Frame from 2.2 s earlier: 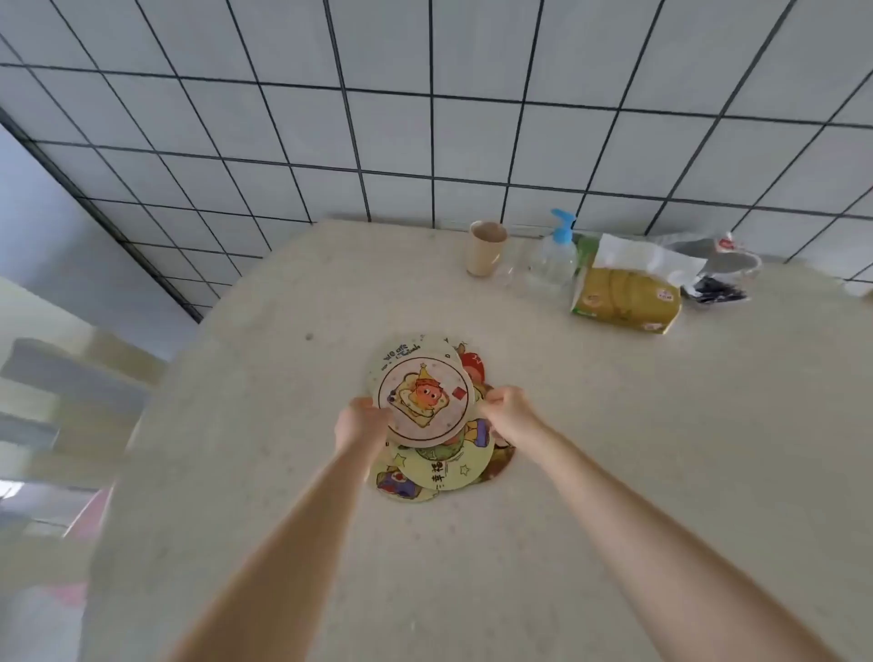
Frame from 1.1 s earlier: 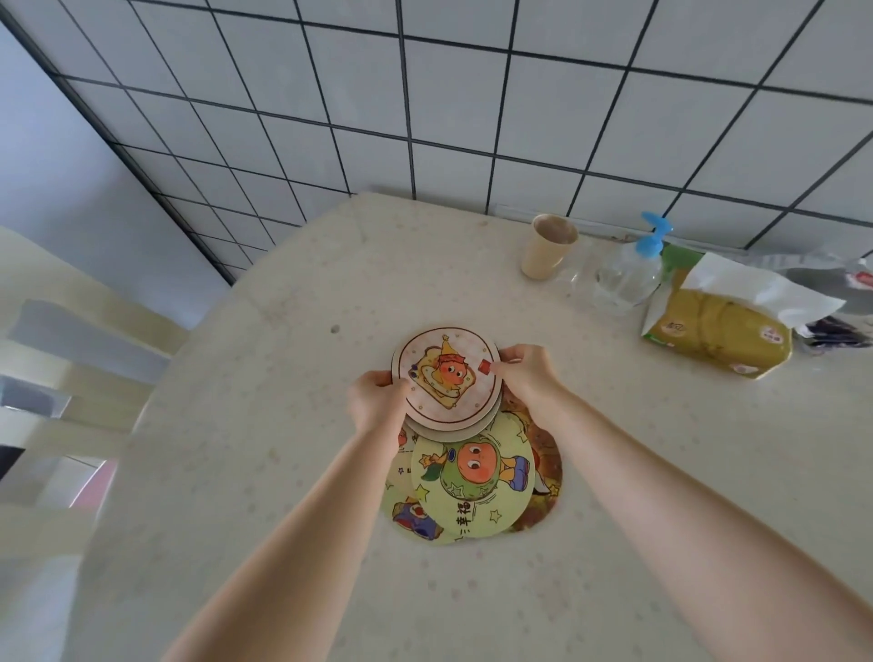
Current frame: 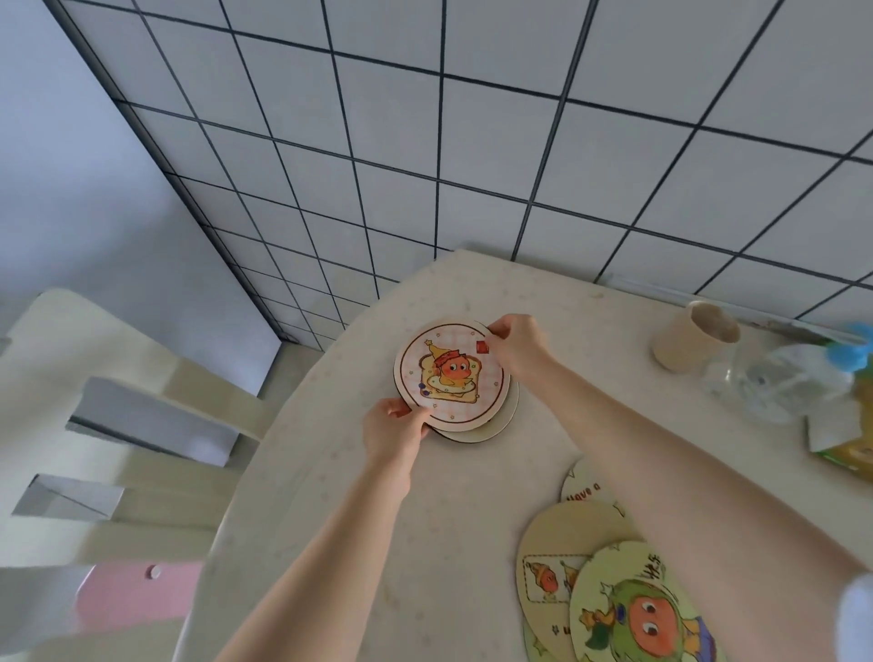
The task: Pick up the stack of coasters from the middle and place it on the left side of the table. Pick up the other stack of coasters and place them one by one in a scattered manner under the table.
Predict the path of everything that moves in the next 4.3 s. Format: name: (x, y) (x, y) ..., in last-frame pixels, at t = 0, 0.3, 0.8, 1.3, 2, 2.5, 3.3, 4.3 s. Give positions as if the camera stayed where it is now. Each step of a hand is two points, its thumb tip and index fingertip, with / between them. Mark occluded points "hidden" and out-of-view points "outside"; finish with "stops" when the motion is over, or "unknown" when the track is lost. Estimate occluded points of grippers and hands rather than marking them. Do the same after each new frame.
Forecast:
pink coaster with toast cartoon: (453, 375) (450, 377) (457, 409) (396, 621) (392, 635) stops
pale 'Twinkle Twinkle' coaster: (480, 416) (482, 417) (471, 403) (461, 390) stops
green coaster with green-apple character: (644, 617) (644, 617) (644, 617) (644, 617) (644, 617) (631, 616) (585, 575) outside
left hand: (427, 408)/(416, 404) (426, 408)/(422, 412) (410, 441)/(408, 437) (329, 646)/(334, 630) (484, 652)/(499, 627) (596, 646)/(569, 592) (541, 602)/(546, 584) outside
right hand: (489, 335)/(482, 335) (486, 336)/(481, 336) (501, 370)/(497, 367) (453, 606)/(456, 591) (631, 659)/(617, 630) (704, 634)/(701, 614) (663, 580)/(652, 554) outside

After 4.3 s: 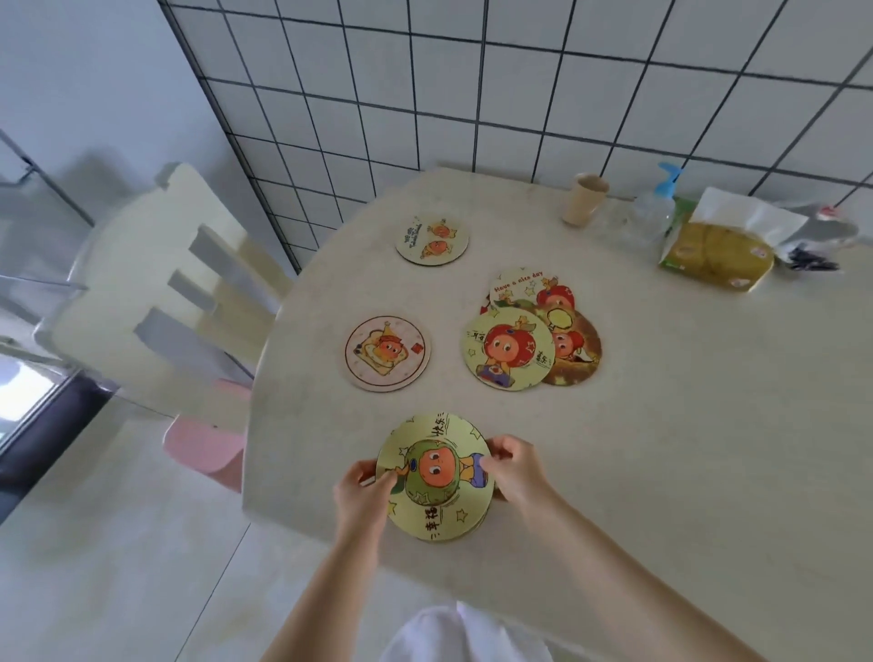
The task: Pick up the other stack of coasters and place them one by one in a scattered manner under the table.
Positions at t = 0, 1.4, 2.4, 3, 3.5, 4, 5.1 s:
green coaster with green-apple character: (435, 476) (595, 567) (586, 558) stops
green coaster with red-apple character: (509, 348) (509, 348) (509, 348) (509, 353) (535, 351) (565, 352) (686, 473)
brown cartoon coaster: (570, 347) (570, 347) (570, 347) (570, 347) (570, 347) (521, 330) (650, 452)
left hand: (394, 482)/(394, 472) (539, 552)/(557, 535) (501, 441)/(515, 427) (465, 343)/(455, 325) (500, 333)/(493, 330) (528, 357)/(520, 345) (648, 482)/(645, 467)
right hand: (484, 465)/(476, 455) (658, 590)/(652, 567) (636, 443)/(624, 437) (556, 357)/(555, 354) (568, 341)/(559, 333) (599, 339)/(591, 330) (752, 462)/(739, 446)

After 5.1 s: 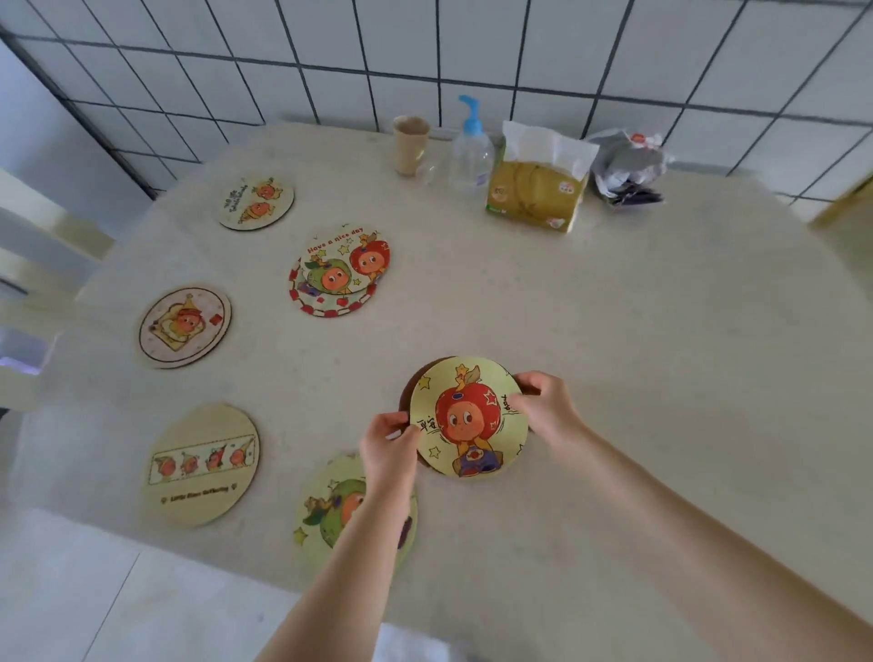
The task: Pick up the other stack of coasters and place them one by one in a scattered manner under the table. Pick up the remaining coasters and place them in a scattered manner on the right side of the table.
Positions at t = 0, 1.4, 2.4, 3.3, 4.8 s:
green coaster with red-apple character: (468, 416) (609, 580) (714, 621) stops
brown cartoon coaster: (411, 399) (527, 551) stops
coaster with red-and-white border: (325, 300) (325, 300) (325, 300) (325, 300) (375, 321)
left hand: (412, 428)/(410, 414) (548, 588)/(551, 570) (670, 567)/(676, 558) (340, 363)/(341, 349) (300, 287)/(298, 279)
right hand: (512, 400)/(503, 386) (674, 568)/(662, 555) (849, 660)/(816, 627) (465, 318)/(455, 319) (364, 247)/(357, 241)

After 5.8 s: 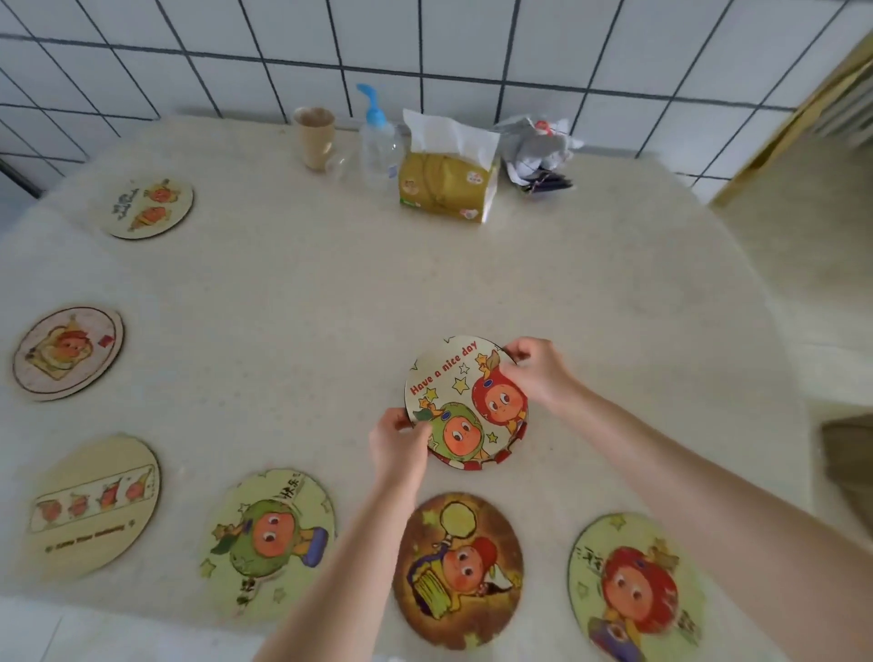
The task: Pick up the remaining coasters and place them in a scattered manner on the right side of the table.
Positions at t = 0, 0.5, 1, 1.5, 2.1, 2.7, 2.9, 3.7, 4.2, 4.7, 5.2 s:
'Have a nice day' coaster: (465, 399) (671, 443) (684, 415) (696, 366) (673, 284) (661, 284) stops
coaster with red-and-white border: (488, 456) (688, 502) (694, 475) (664, 443) (664, 443) (664, 443) (664, 443) (664, 443) (665, 432) (671, 427) (678, 423)
left hand: (427, 426)/(425, 417) (643, 474)/(643, 466) (656, 452)/(659, 447) (657, 390)/(655, 385) (646, 299)/(650, 290) (644, 304)/(633, 292) (649, 309)/(624, 298) (619, 276)/(621, 262) (633, 394)/(624, 381) (632, 444)/(623, 423) (554, 522)/(543, 499)
right hand: (500, 361)/(496, 358) (710, 395)/(695, 390) (719, 365)/(704, 364) (749, 337)/(736, 327) (710, 258)/(695, 241) (697, 254)/(678, 240) (696, 247)/(678, 239) (713, 276)/(701, 268) (721, 388)/(710, 374) (741, 418)/(723, 394) (722, 520)/(710, 484)

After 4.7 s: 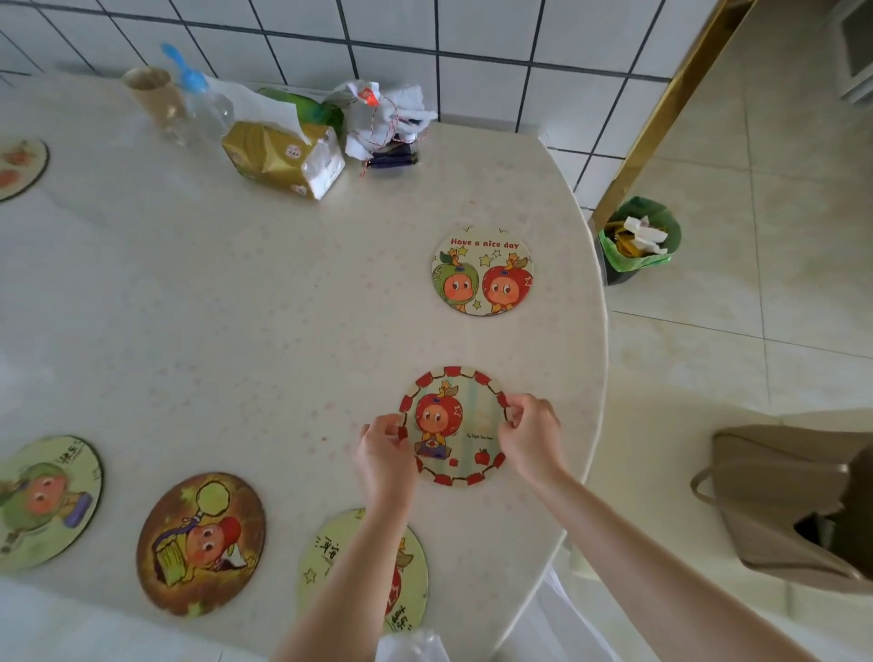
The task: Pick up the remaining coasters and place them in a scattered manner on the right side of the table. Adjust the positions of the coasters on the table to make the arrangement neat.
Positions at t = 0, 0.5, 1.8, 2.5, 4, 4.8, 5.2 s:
green coaster with green-apple character: (38, 501) (38, 501) (38, 501) (38, 501) outside outside outside
green coaster with red-apple character: (366, 573) (366, 573) (395, 559) (386, 567) (345, 580) stops
brown cartoon coaster: (201, 543) (201, 543) (230, 522) (227, 529) (285, 540) stops
left hand: (394, 439)/(396, 417) (282, 509)/(284, 486) (178, 563)/(153, 521) (144, 571)/(138, 565) outside outside outside
right hand: (511, 422)/(508, 396) (452, 522)/(455, 486) (426, 597)/(429, 565) (406, 627)/(427, 572) (31, 497)/(67, 453) (71, 481)/(54, 474) (71, 513)/(85, 506)

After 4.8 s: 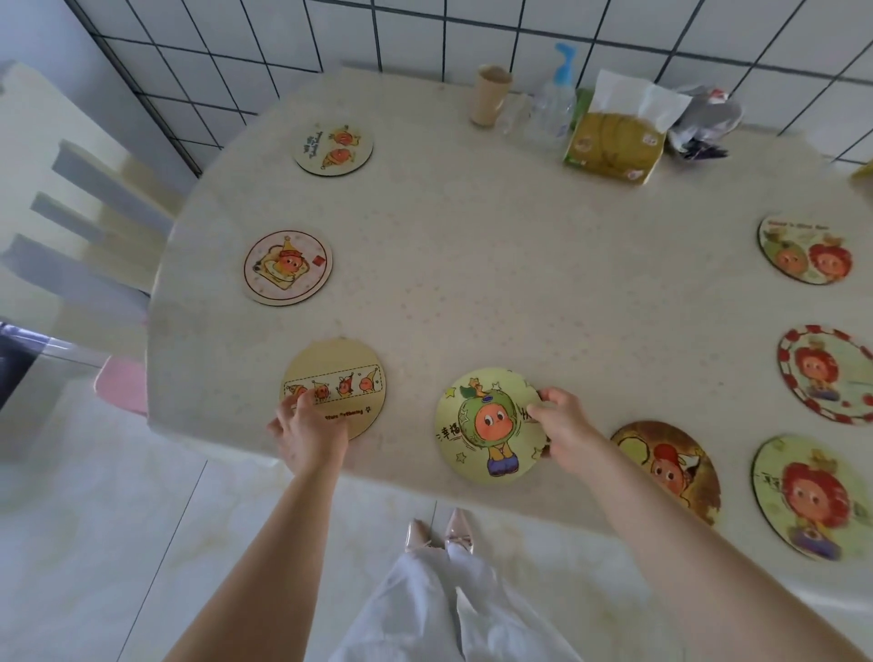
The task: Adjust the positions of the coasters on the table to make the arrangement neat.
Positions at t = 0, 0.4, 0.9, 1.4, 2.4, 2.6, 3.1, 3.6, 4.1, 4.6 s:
green coaster with green-apple character: (491, 424) (485, 438) (483, 436) (467, 435) (399, 329) (399, 329) (399, 329) (399, 329) hidden hidden
tan coaster with strip of characters: (334, 389) (334, 389) (333, 390) (324, 391) (345, 419) (345, 419) (345, 419) (345, 419) (345, 419) hidden
left hand: (335, 424)/(308, 391) (317, 433)/(311, 397) (303, 430)/(293, 416) (273, 413)/(265, 394) (237, 268)/(243, 264) (247, 245)/(245, 251) (245, 247)/(249, 244) (236, 240)/(242, 231) (301, 177)/(303, 178) (308, 161)/(302, 153)
right hand: (531, 410)/(524, 403) (526, 441)/(531, 436) (507, 437)/(511, 414) (470, 440)/(471, 428) (330, 284)/(338, 280) (328, 282)/(342, 280) (327, 254)/(322, 249) (359, 232)/(351, 233) (379, 127)/(378, 126) (367, 118)/(366, 124)

